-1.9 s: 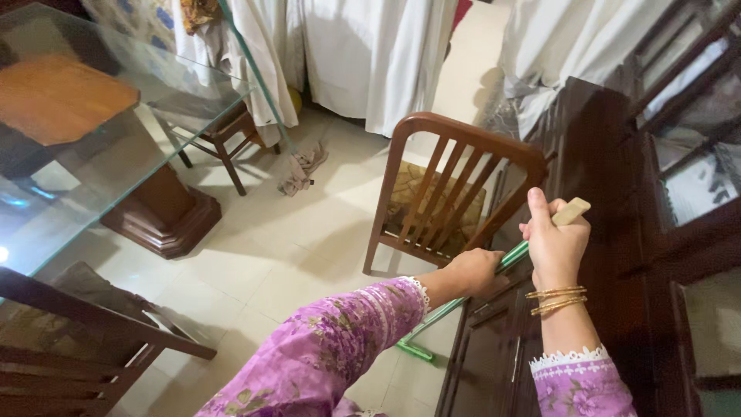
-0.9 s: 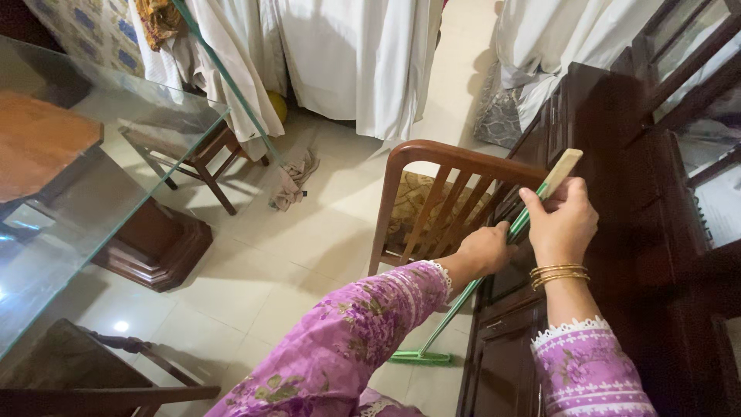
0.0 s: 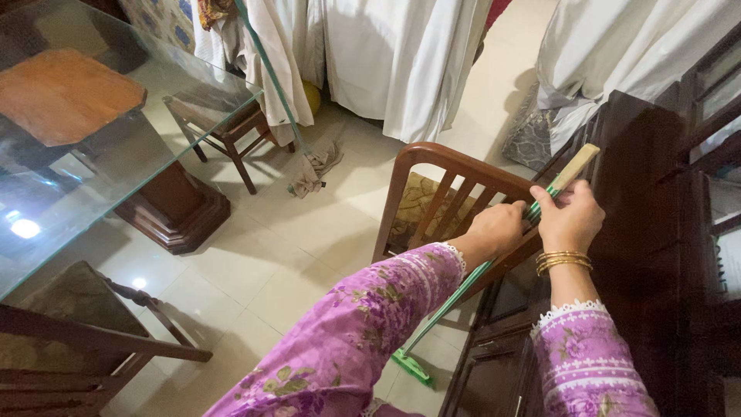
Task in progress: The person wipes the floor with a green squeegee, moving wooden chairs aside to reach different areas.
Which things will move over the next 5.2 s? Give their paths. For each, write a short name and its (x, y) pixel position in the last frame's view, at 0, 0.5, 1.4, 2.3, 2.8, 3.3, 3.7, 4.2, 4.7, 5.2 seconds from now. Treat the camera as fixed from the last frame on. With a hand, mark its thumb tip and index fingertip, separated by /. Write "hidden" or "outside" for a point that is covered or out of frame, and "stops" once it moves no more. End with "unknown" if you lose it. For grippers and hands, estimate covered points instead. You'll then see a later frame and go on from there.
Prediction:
green long-handled squeegee: (477, 272) (490, 259) (418, 303) stops
wooden slat-back chair: (75, 347) (75, 347) (75, 347) (75, 347) (57, 361) (87, 358) (112, 334) (152, 303) (161, 291) (145, 318)
left hand: (526, 224)/(520, 214) (533, 216)/(532, 204) (373, 240)/(374, 229) (48, 314)/(44, 310) outside outside outside outside outside outside
right hand: (533, 189)/(558, 191) (548, 191)/(574, 185) (375, 219)/(379, 214) (30, 292)/(39, 281) outside outside outside (57, 272)/(64, 252) (64, 262)/(83, 246) (46, 243)/(64, 225)

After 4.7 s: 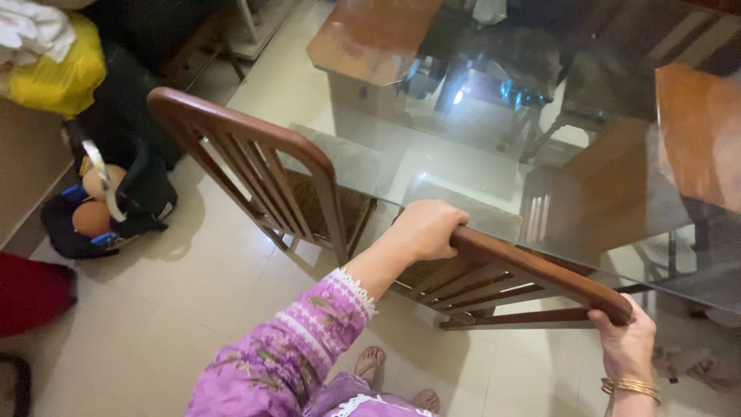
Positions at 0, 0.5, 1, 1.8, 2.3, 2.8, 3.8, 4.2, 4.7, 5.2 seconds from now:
wooden slat-back chair: (492, 284) (487, 290) (574, 337) outside outside outside outside outside outside outside
left hand: (451, 248)/(453, 232) (487, 262)/(481, 230) (610, 299)/(602, 257) outside outside outside outside outside outside outside
right hand: (594, 312)/(597, 297) (624, 305)/(633, 292) outside outside outside outside outside outside outside unknown

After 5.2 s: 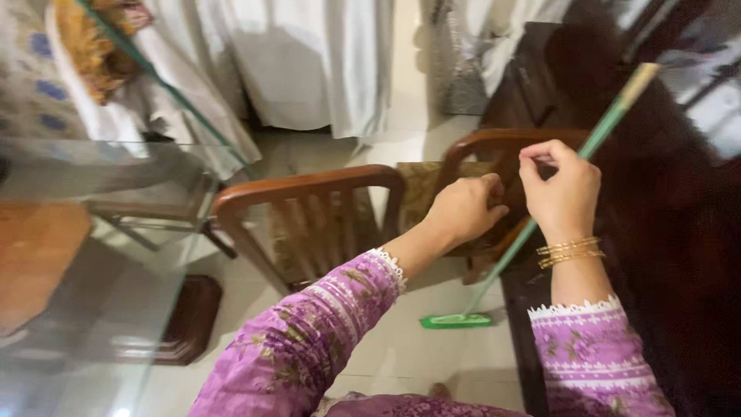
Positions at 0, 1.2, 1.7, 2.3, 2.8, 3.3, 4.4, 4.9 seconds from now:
green long-handled squeegee: (515, 246) (500, 212) (488, 213) (396, 233) (297, 312) (261, 343) (275, 374) (175, 394)
left hand: (505, 211)/(498, 192) (533, 214)/(524, 207) (521, 218)/(504, 200) (416, 256)/(401, 250) (294, 335)/(280, 329) (281, 357)/(273, 350) (304, 398)/(306, 389) outside
right hand: (524, 158)/(528, 155) (553, 104)/(600, 94) (516, 123)/(512, 137) (417, 182)/(433, 210) (287, 321)/(311, 341) (259, 386)/(283, 392) (387, 397)/(363, 390) outside

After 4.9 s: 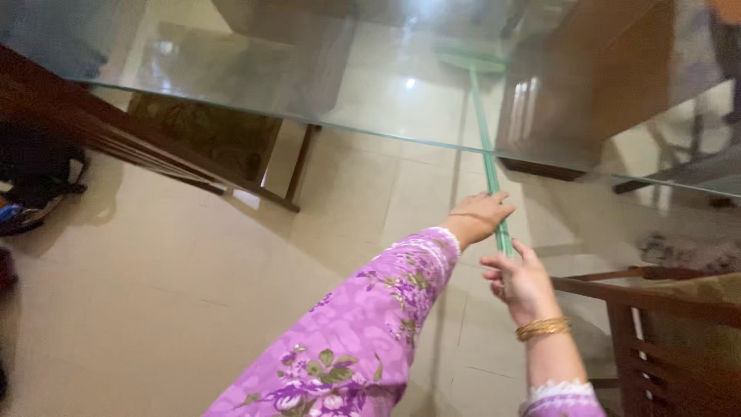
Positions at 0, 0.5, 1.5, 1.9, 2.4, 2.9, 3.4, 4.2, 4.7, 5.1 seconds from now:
green long-handled squeegee: (489, 156) (478, 140) (452, 116) (442, 179) (435, 218) (406, 141) (406, 231) (379, 145) (383, 219) (387, 250)
left hand: (498, 219)/(505, 213) (489, 209)/(496, 200) (464, 185)/(469, 176) (457, 256)/(464, 248) (453, 320)/(449, 320) (424, 208)/(431, 198) (425, 332)/(423, 330) (403, 203)/(407, 197) (412, 256)/(420, 249) (416, 272)/(425, 261)
right hand: (501, 258)/(513, 242) (487, 228)/(485, 218) (458, 193)/(466, 185) (453, 293)/(457, 278) (442, 334)/(450, 320) (410, 242)/(418, 232) (409, 351)/(414, 346) (392, 236)/(398, 232) (396, 330)/(409, 292) (393, 344)/(401, 352)

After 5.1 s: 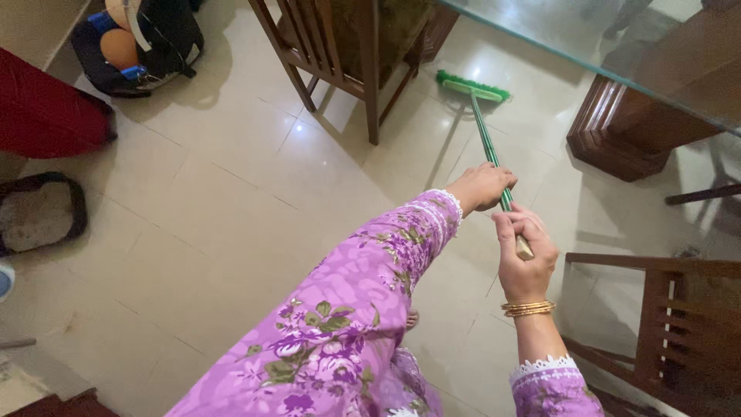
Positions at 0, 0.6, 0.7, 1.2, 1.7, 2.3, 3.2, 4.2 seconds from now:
green long-handled squeegee: (491, 156) (490, 170) (486, 176) (489, 252) (565, 395) (601, 274) (578, 250) outside
left hand: (496, 196)/(507, 189) (512, 215)/(515, 204) (508, 226)/(512, 214) (520, 290)/(521, 280) outside/(606, 393) (635, 314)/(636, 295) (608, 297)/(599, 280) outside/(698, 412)
right hand: (501, 219)/(503, 230) (525, 226)/(523, 251) (524, 239)/(522, 267) (567, 342)/(556, 379) outside outside (706, 323)/(691, 362) outside

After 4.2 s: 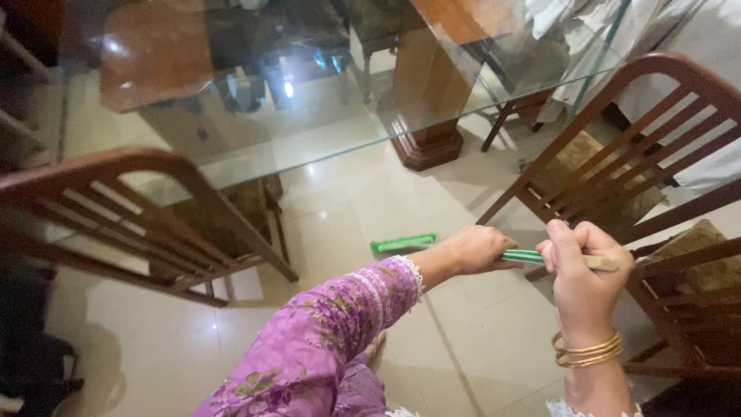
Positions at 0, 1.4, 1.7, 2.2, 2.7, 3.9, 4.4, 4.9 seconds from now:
green long-handled squeegee: (480, 253) (505, 323) (539, 393) (498, 357) (386, 273) outside (379, 307) (314, 279)
left hand: (520, 269)/(503, 258) (545, 345)/(539, 332) (582, 412)/(577, 394) (534, 371)/(536, 350) (423, 292)/(422, 282) outside/(489, 412) (418, 320)/(422, 303) (357, 289)/(357, 279)
right hand: (555, 222)/(563, 259) (594, 338)/(607, 374) (668, 406)/outside (620, 359)/outside (431, 284)/(437, 317) outside (429, 291)/(435, 340) (325, 273)/(325, 299)

